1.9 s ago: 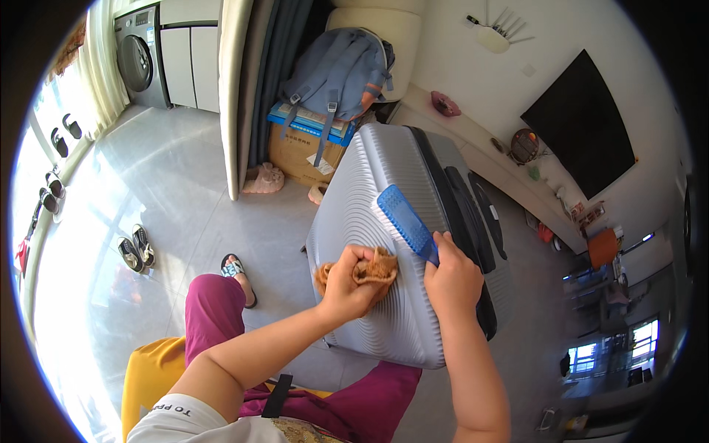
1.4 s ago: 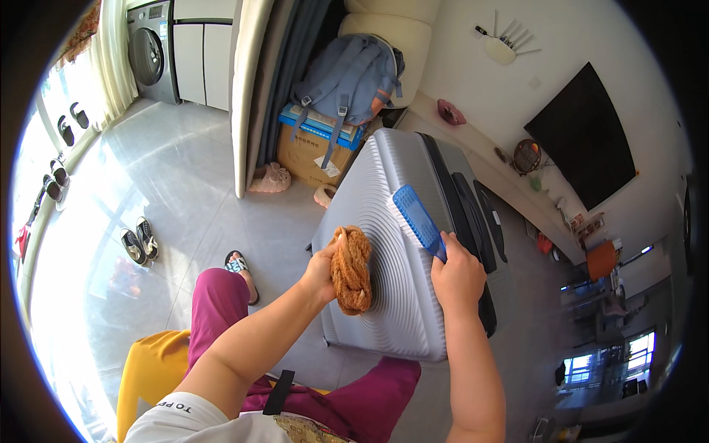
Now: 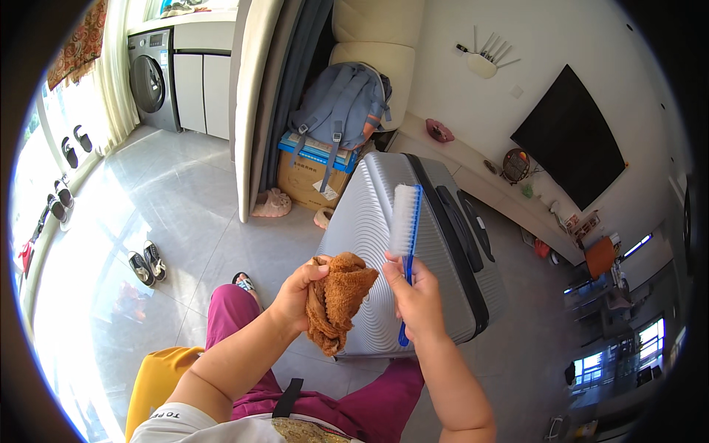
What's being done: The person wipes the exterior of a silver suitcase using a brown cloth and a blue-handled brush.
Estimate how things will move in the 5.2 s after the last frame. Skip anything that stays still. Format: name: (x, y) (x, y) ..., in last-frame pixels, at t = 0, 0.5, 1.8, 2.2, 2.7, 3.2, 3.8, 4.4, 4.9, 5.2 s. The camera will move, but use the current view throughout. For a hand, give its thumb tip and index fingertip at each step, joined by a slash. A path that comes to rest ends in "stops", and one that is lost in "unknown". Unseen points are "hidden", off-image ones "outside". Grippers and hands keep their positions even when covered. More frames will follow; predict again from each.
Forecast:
silver hard-shell suitcase: (408, 255) (408, 255) (398, 247) (397, 247) (398, 246) (402, 249) (398, 248) (394, 249) (384, 251) (384, 251)
brown cloth: (337, 299) (345, 300) (360, 274) (360, 277) (363, 273) (373, 292) (353, 294) (339, 276) (359, 292) (350, 287)
blue-handled brush: (407, 250) (395, 257) (402, 224) (403, 224) (402, 220) (404, 226) stops
left hand: (329, 268)/(342, 263) (348, 283)/(350, 262) (376, 261)/(368, 256) (380, 261)/(372, 254) (373, 238)/(371, 250) (384, 260)/(379, 272) (369, 259)/(364, 262) (379, 263)/(380, 261) (368, 271)/(360, 268) (376, 280)/(367, 281)
right hand: (386, 262)/(386, 260) (362, 278)/(372, 266) (423, 248)/(425, 231) (422, 249)/(426, 230) (422, 245)/(424, 229) (424, 254)/(428, 233) (425, 248)/(427, 231) stops

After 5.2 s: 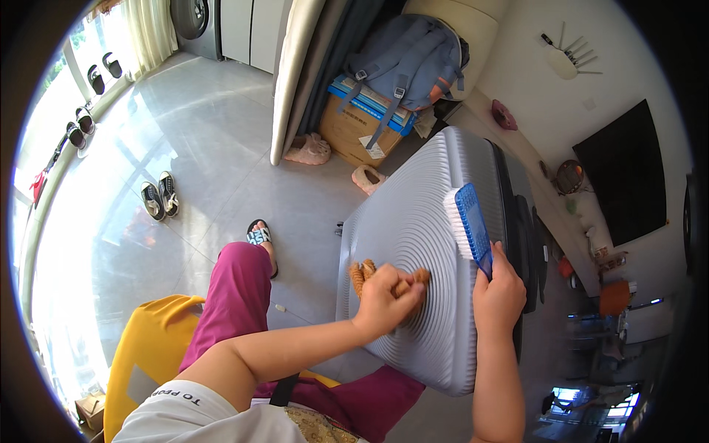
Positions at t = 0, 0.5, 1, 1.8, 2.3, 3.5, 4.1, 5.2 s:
silver hard-shell suitcase: (441, 257) (461, 264) (473, 266) (463, 260) (467, 261) (466, 255) (460, 251) (455, 248)
brown cloth: (385, 285) (384, 294) (392, 287) (385, 306) (399, 301) (377, 331) (389, 309) (384, 324)
blue-handled brush: (472, 230) (452, 220) (463, 222) (459, 218) (464, 217) (465, 207) stops
left hand: (418, 284)/(407, 282) (411, 311)/(400, 305) (408, 263)/(398, 254) (430, 257)/(441, 251) (430, 330)/(445, 325) (417, 348)/(438, 341) (432, 280)/(416, 265) (434, 275)/(413, 271)
right hand: (485, 263)/(493, 244) (470, 261)/(483, 240) (477, 250)/(476, 236) (477, 254)/(489, 234) (477, 250)/(490, 233) (478, 242)/(489, 229) stops

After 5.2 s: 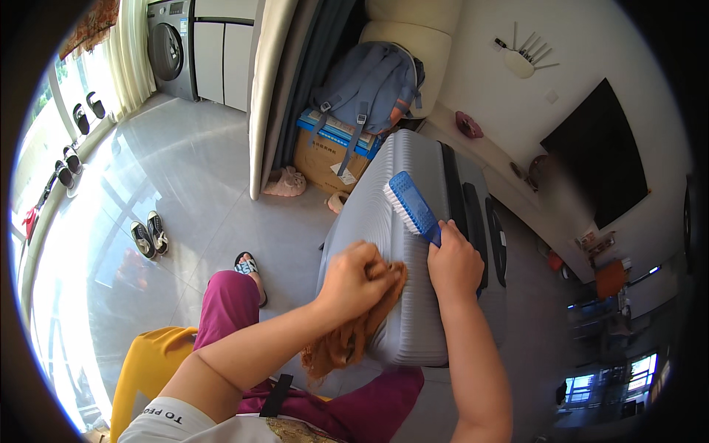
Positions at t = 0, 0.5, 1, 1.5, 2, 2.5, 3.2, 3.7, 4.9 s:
silver hard-shell suitcase: (415, 249) (412, 248) (411, 247) (411, 255) (417, 260) (423, 262) (431, 268) (443, 275) (440, 274)
brown cloth: (354, 321) (357, 329) (366, 242) (338, 335) (343, 302) (352, 287) (364, 357) (419, 283) (363, 261)
blue-handled brush: (415, 210) (419, 206) (412, 206) (420, 224) (416, 227) (413, 222) (418, 223) (419, 219) (522, 239)
left hand: (394, 273)/(374, 271) (393, 306)/(368, 306) (392, 246)/(363, 250) (377, 335)/(362, 327) (399, 294)/(373, 291) (367, 251)/(353, 254) (389, 341)/(384, 331) (404, 268)/(389, 240) (361, 265)/(357, 236)
right hand: (435, 243)/(444, 224) (437, 239)/(446, 224) (432, 240)/(441, 229) (443, 251)/(447, 234) (439, 255)/(444, 239) (434, 253)/(441, 242) (437, 252)/(445, 251) (436, 253)/(444, 248) (514, 256)/(512, 267)

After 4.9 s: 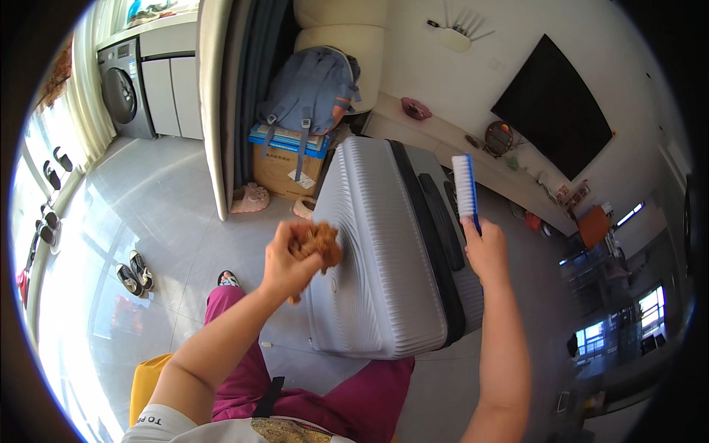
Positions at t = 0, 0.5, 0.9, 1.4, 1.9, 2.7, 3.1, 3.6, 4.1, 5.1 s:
silver hard-shell suitcase: (393, 249) (401, 248) (386, 244) (384, 249) (381, 248) (392, 241) (393, 236) (387, 228) (390, 226) (395, 231)
brown cloth: (315, 250) (404, 290) (385, 205) (393, 259) (363, 264) (331, 298) (315, 263) (300, 270) (323, 292) (356, 301)
blue-handled brush: (468, 199) (477, 259) (448, 245) (452, 246) (435, 232) (393, 231) (384, 229) (397, 230) stops
left hand: (314, 254)/(304, 228) (405, 308)/(424, 303) (392, 221)/(400, 212) (377, 278)/(392, 264) (360, 302)/(376, 293) (343, 327)/(356, 312) (300, 271)/(311, 251) (302, 285)/(304, 263) (336, 316)/(348, 306) (348, 306)/(360, 296)
right hand: (462, 217)/(465, 229) (468, 266)/(465, 261) (444, 260)/(438, 261) (446, 255)/(440, 261) (431, 254)/(428, 255) (407, 253)/(413, 250) (400, 253)/(408, 249) (413, 256)/(422, 249) (412, 249)/(419, 249) (410, 247)/(416, 241)

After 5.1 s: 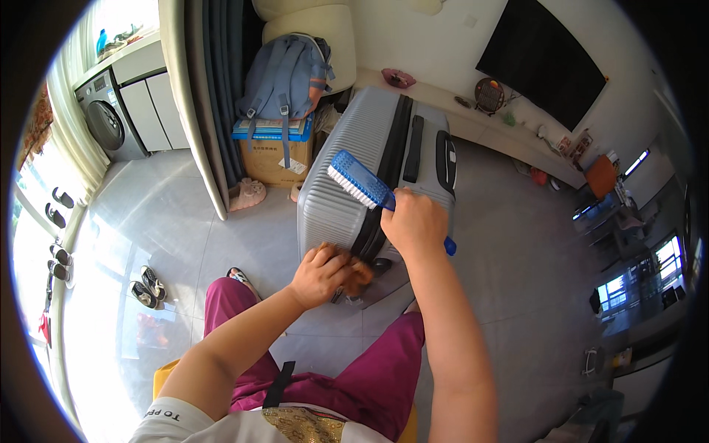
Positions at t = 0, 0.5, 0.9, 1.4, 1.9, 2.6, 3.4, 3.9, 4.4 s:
silver hard-shell suitcase: (377, 194) (375, 197) (367, 204) (383, 207) (417, 214) (416, 188) (459, 194) (479, 208) (449, 167)
brown cloth: (349, 274) (332, 265) (313, 266) (317, 265) (305, 351) (331, 269) (366, 201) (437, 199) (423, 184)
blue-handled brush: (373, 189) (379, 184) (394, 176) (439, 163) (306, 278) (311, 231) (360, 174) (421, 171) (399, 151)
left hand: (343, 279)/(352, 267) (330, 268)/(337, 259) (319, 240)/(319, 188) (319, 245)/(320, 213) (309, 313)/(319, 300) (325, 237)/(326, 240) (375, 186)/(375, 188) (439, 181)/(435, 186) (423, 152)/(390, 154)
right hand: (394, 208)/(401, 201) (398, 201)/(403, 194) (400, 195)/(418, 195) (434, 183)/(444, 188) (318, 312)/(319, 290) (434, 177)/(457, 162) (503, 201)/(512, 193) (512, 213)/(517, 213) (467, 162)/(470, 165)

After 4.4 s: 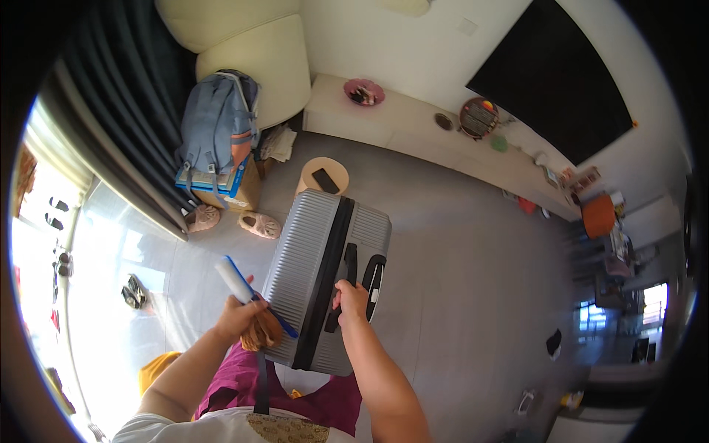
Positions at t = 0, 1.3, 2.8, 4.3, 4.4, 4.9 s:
silver hard-shell suitcase: (323, 282) (384, 312) (434, 299) (433, 316) (437, 319) (438, 324)
brown cloth: (261, 330) (431, 405) (432, 395) (427, 390) (432, 392) (443, 392)
blue-handled brush: (250, 292) (415, 395) (417, 382) (410, 380) (414, 382) (428, 377)
left hand: (263, 304)/(253, 281) (426, 392)/(411, 388) (430, 383)/(424, 377) (420, 378)/(421, 377) (423, 382)/(424, 378) (437, 380)/(427, 365)
right hand: (340, 285)/(343, 288) (447, 345)/(442, 346) (511, 293)/(508, 292) (495, 289)/(491, 281) (497, 295)/(492, 287) (489, 305)/(494, 298)

